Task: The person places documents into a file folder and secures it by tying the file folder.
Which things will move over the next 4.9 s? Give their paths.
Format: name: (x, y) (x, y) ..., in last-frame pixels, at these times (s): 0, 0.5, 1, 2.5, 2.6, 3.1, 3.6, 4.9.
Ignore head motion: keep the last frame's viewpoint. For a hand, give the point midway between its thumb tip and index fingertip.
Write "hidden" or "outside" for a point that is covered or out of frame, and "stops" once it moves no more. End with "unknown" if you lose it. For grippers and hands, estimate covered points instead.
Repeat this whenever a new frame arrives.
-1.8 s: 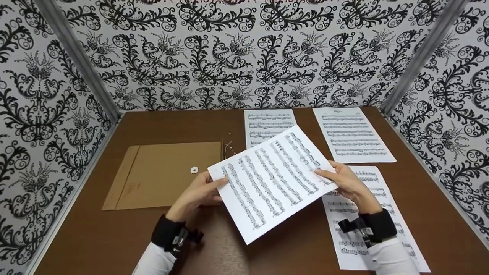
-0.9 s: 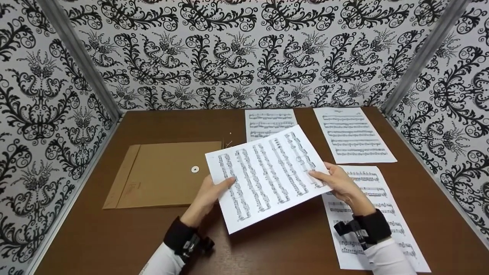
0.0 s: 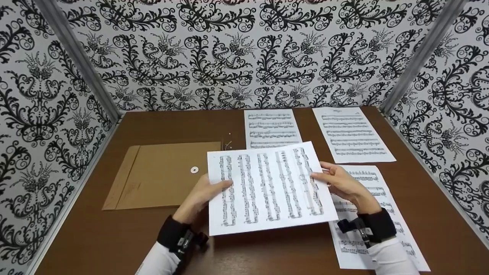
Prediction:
white sheet of music: (270, 189) (270, 192) (270, 193) (263, 171) (263, 171) (264, 165) stops
left hand: (234, 182) (236, 184) (236, 185) (217, 177) (217, 177) (219, 173) (222, 169) (220, 168)
right hand: (310, 174) (305, 178) (303, 179) (294, 161) (293, 159) (293, 153) (294, 150) (291, 149)

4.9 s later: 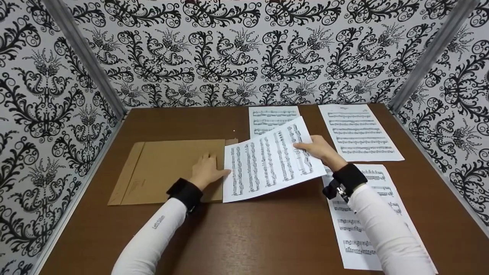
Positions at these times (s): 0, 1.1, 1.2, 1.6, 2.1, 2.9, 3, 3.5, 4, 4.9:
white sheet of music: (271, 161) (270, 157) (270, 157) (269, 156) (267, 154) (262, 159) (261, 159) (257, 161) (254, 161) (248, 162)
right hand: (296, 147) (296, 143) (296, 144) (295, 144) (294, 145) (285, 149) (284, 148) (277, 150) (270, 150) (259, 152)

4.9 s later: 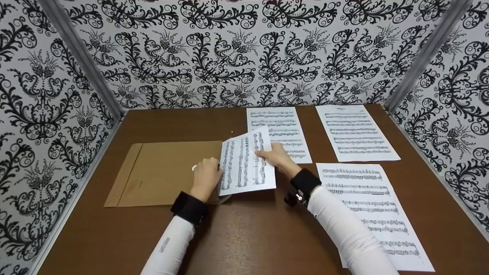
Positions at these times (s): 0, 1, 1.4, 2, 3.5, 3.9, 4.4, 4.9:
white sheet of music: (246, 163) (243, 164) (243, 165) (242, 164) (236, 164) (235, 164) (234, 165) (231, 166)
right hand: (257, 153) (252, 151) (256, 154) (258, 161) (248, 162) (245, 162) (241, 164) (236, 165)

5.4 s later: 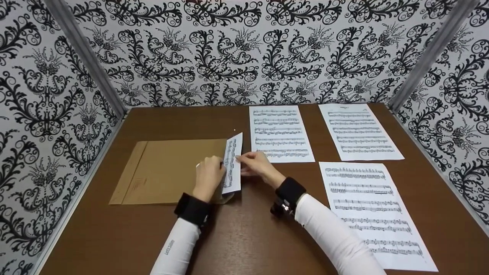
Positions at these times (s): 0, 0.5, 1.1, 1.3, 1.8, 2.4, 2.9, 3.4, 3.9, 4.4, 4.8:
right hand: (238, 161) (238, 165) (238, 171) (236, 173) (235, 172) (230, 173) (226, 173) (223, 171) stops

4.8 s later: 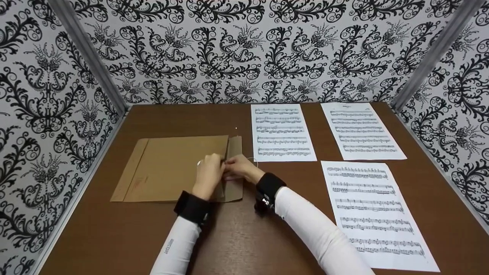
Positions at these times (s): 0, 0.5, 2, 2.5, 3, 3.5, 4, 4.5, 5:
white sheet of music: (281, 131) (281, 131) (281, 131) (281, 131) (281, 132) (282, 134) (283, 140) (286, 149) (286, 159)
left hand: (225, 165) (226, 167) (249, 164) (267, 170) (270, 173) (270, 176) (271, 184) (272, 197) (272, 211)
right hand: (222, 170) (231, 171) (291, 161) (305, 160) (305, 164) (306, 169) (308, 177) (310, 191) (314, 205)

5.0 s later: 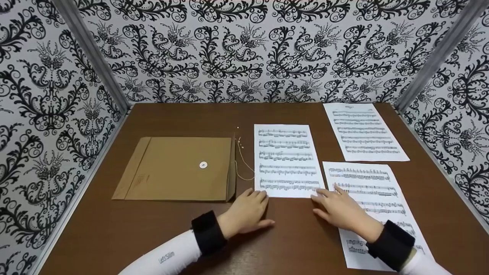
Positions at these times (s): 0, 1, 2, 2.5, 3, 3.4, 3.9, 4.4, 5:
white sheet of music: (287, 159) (290, 180) (294, 194) stops
left hand: (272, 211) (273, 240) (273, 258) (271, 226) (265, 223) stops
right hand: (315, 206) (323, 235) (327, 242) (324, 196) (322, 188) (323, 185) (325, 183) (325, 179) (317, 183)

